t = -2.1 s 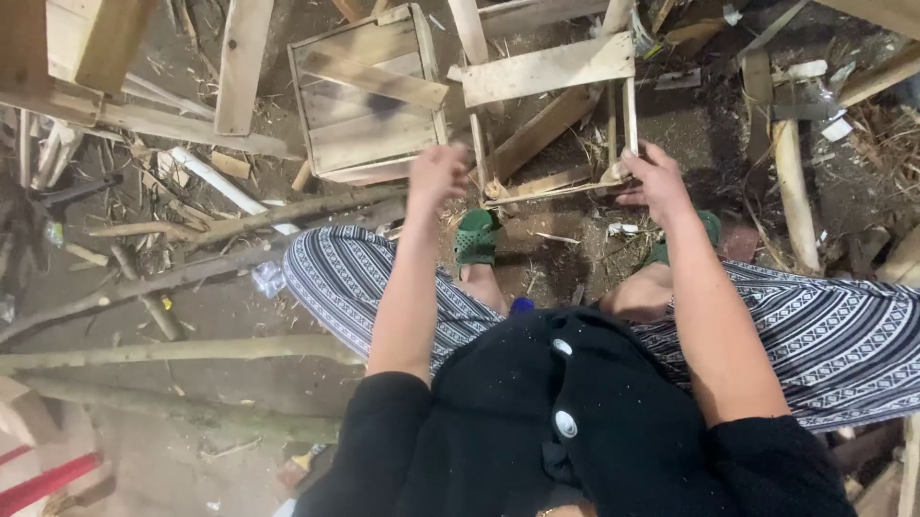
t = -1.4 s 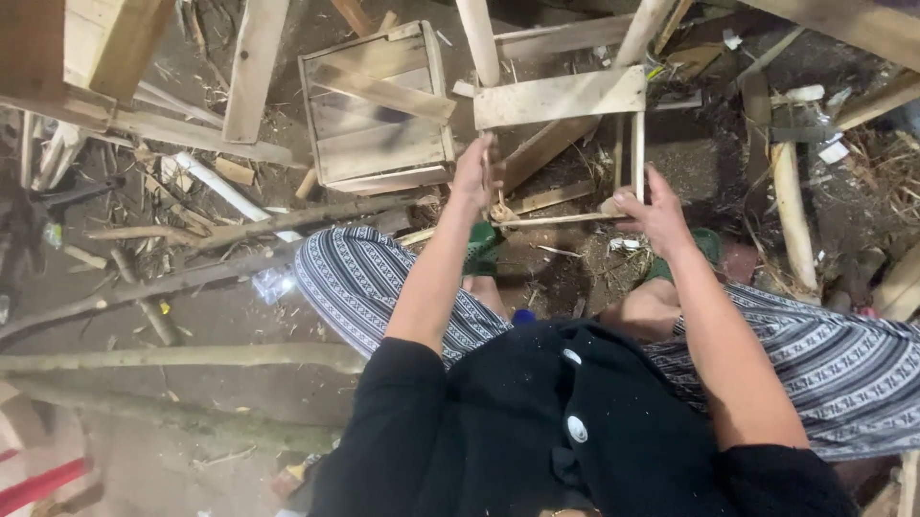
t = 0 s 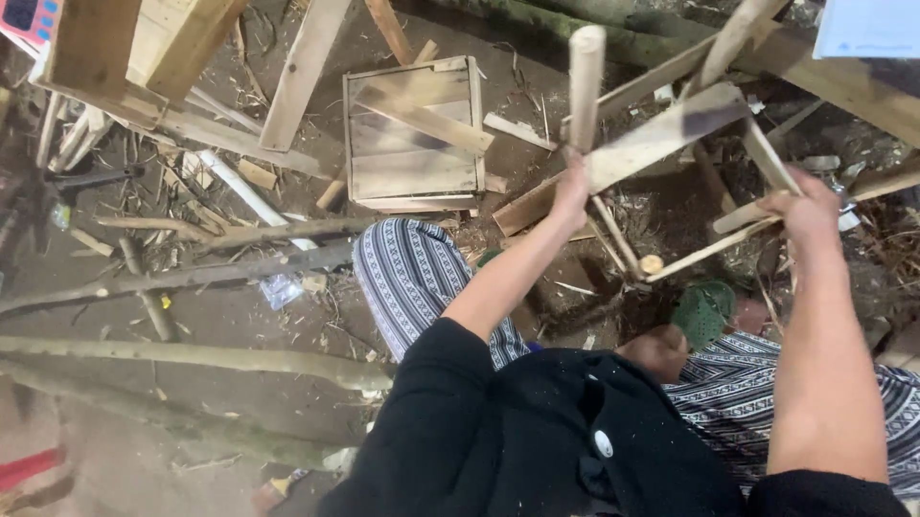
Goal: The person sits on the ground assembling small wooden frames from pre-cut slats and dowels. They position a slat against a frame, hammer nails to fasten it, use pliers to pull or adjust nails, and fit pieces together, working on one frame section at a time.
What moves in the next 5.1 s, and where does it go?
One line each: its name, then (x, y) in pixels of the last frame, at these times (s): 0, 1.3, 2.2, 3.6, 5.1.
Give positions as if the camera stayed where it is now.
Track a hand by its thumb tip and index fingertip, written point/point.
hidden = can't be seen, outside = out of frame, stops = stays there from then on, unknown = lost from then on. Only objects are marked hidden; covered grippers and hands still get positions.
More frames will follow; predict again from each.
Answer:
flat wooden slat: (424, 119) (423, 114) (505, 151) (679, 172) (661, 167)
left hand: (569, 144)/(596, 160) (366, 106)/(362, 95) (422, 139)/(419, 133) (600, 208)/(589, 199) (548, 204)/(552, 179)
right hand: (767, 205)/(779, 168) (691, 243)/(688, 199) (624, 193)/(625, 157) (754, 145)/(768, 134) (757, 161)/(754, 134)

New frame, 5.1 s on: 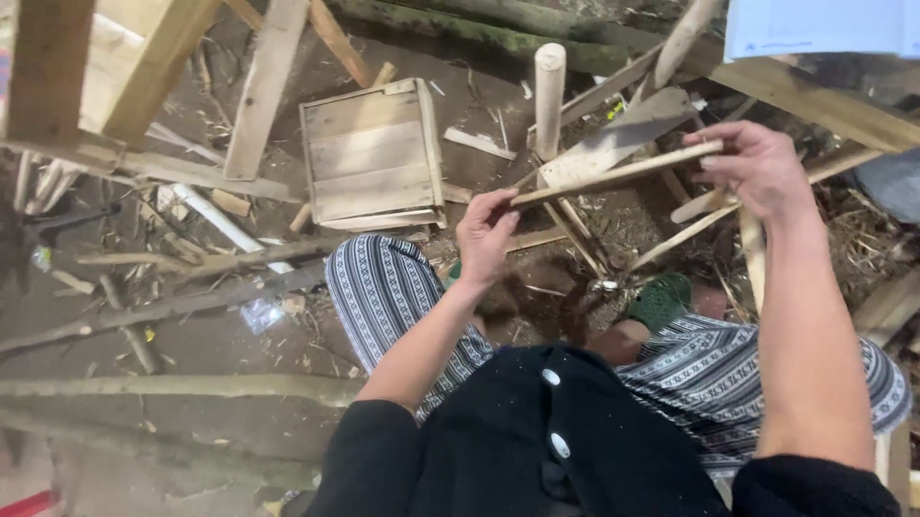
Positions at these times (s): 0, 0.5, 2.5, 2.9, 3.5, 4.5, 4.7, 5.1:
wooden chair frame with round legs: (632, 165) (632, 165) (646, 160) (604, 197) (613, 201) (594, 200) stops
flat wooden slat: (615, 174) (540, 206) hidden (865, 155) (626, 69) (547, 87) stops
left hand: (513, 216)/(514, 192) (443, 231)/(433, 204) (519, 149)/(511, 134) (525, 182)/(511, 135) (529, 191)/(511, 153) (474, 138)/(466, 125) stops
right hand: (707, 158)/(701, 133) (636, 215)/(642, 182) unknown

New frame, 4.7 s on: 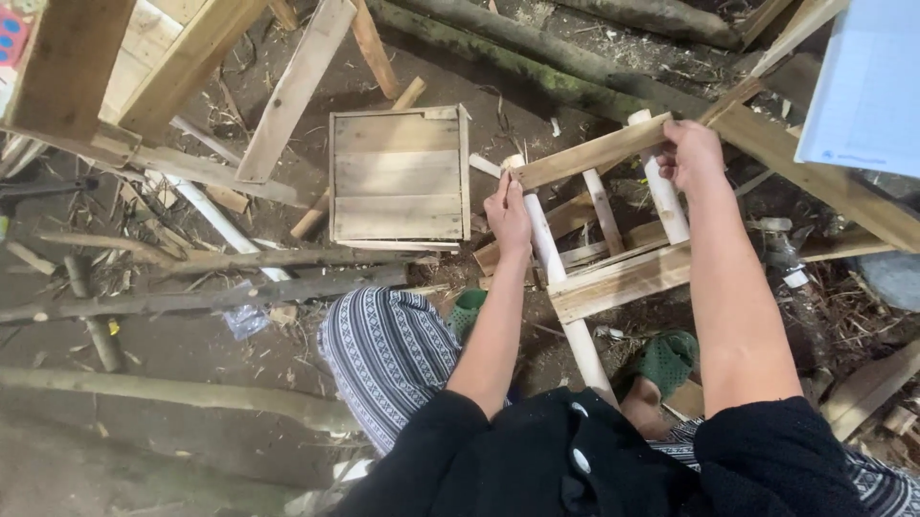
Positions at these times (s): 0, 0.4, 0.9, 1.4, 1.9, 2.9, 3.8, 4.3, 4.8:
flat wooden slat: (592, 152) (587, 155) (589, 154) (587, 155) (585, 155) (585, 154) (641, 189) (693, 274) (705, 313)
left hand: (516, 189)/(507, 175) (516, 187)/(506, 173) (514, 183)/(505, 172) (514, 183)/(495, 169) (506, 184)/(492, 171) (504, 178)/(496, 162) (521, 230)/(531, 211) (550, 284)/(558, 286) (581, 308)/(577, 297)
right hand: (669, 117)/(671, 119) (659, 125)/(664, 124) (665, 123)/(665, 122) (663, 125)/(667, 126) (660, 125)/(664, 130) (663, 123)/(667, 129) (758, 159)/(759, 164) (832, 276)/(830, 277) (827, 318)/(827, 313)

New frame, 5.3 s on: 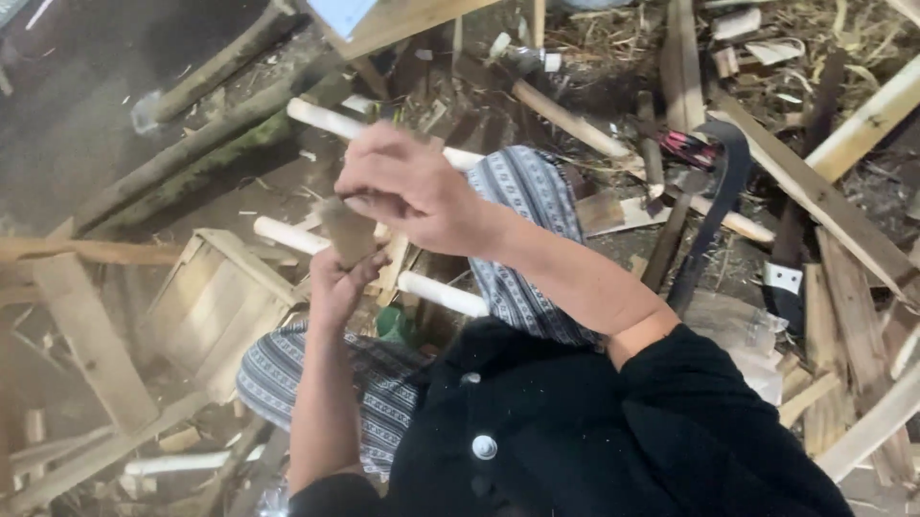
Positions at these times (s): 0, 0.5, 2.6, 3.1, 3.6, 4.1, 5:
flat wooden slat: (349, 230) (202, 281) (175, 299) (149, 326) (199, 312) (207, 327) (252, 317)
large hammer with wooden handle: (668, 240) (668, 240) hidden (194, 356) (47, 286) (109, 338) (160, 347)
left hand: (375, 258)/(371, 249) (214, 272)/(226, 264) (178, 285)/(182, 289) (144, 320)/(143, 322) (195, 315)/(208, 313) (225, 313)/(242, 320) (263, 277)/(244, 284)
right hand: (358, 196)/(348, 189) (731, 201)/(738, 195) unknown

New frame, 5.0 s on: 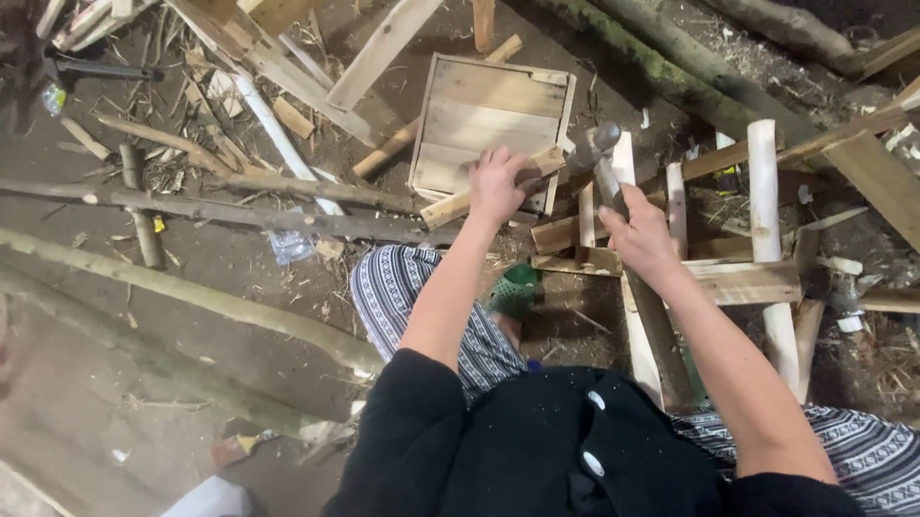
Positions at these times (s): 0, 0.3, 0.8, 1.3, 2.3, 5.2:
flat wooden slat: (493, 188) (493, 188) (492, 192) (495, 187) (489, 189) (647, 361)
large hammer with wooden handle: (632, 244) (628, 240) (630, 238) (624, 232) (648, 231) outside
left hand: (541, 183)/(526, 168) (538, 187)/(535, 162) (535, 188)/(532, 165) (533, 186)/(529, 169) (533, 184)/(530, 163) (683, 332)/(728, 292)
right hand: (601, 211)/(610, 193) (601, 207)/(609, 185) (599, 213)/(613, 193) (593, 209)/(603, 194) (619, 198)/(616, 194) outside

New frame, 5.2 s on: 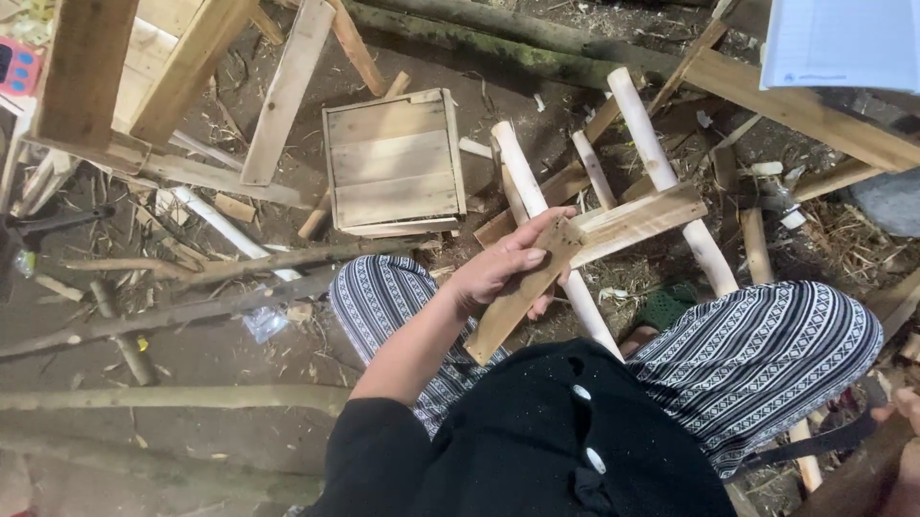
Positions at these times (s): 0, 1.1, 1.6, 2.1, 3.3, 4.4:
flat wooden slat: (526, 289) (556, 264) (426, 200) (401, 206) (395, 210) (432, 205)
large hammer with wooden handle: (870, 467) (878, 448) (670, 270) (534, 217) (526, 220) (589, 206)
left hand: (540, 252)/(569, 206) (558, 277)/(573, 227) (476, 183)/(458, 153) (444, 189)/(427, 168) (441, 188)/(421, 177) (447, 185)/(447, 175)
right hand: (908, 406)/(891, 403) (870, 432)/(907, 413) (653, 247)/(656, 194) (510, 174)/(507, 159) (496, 181)/(494, 177) (568, 193)/(572, 156)

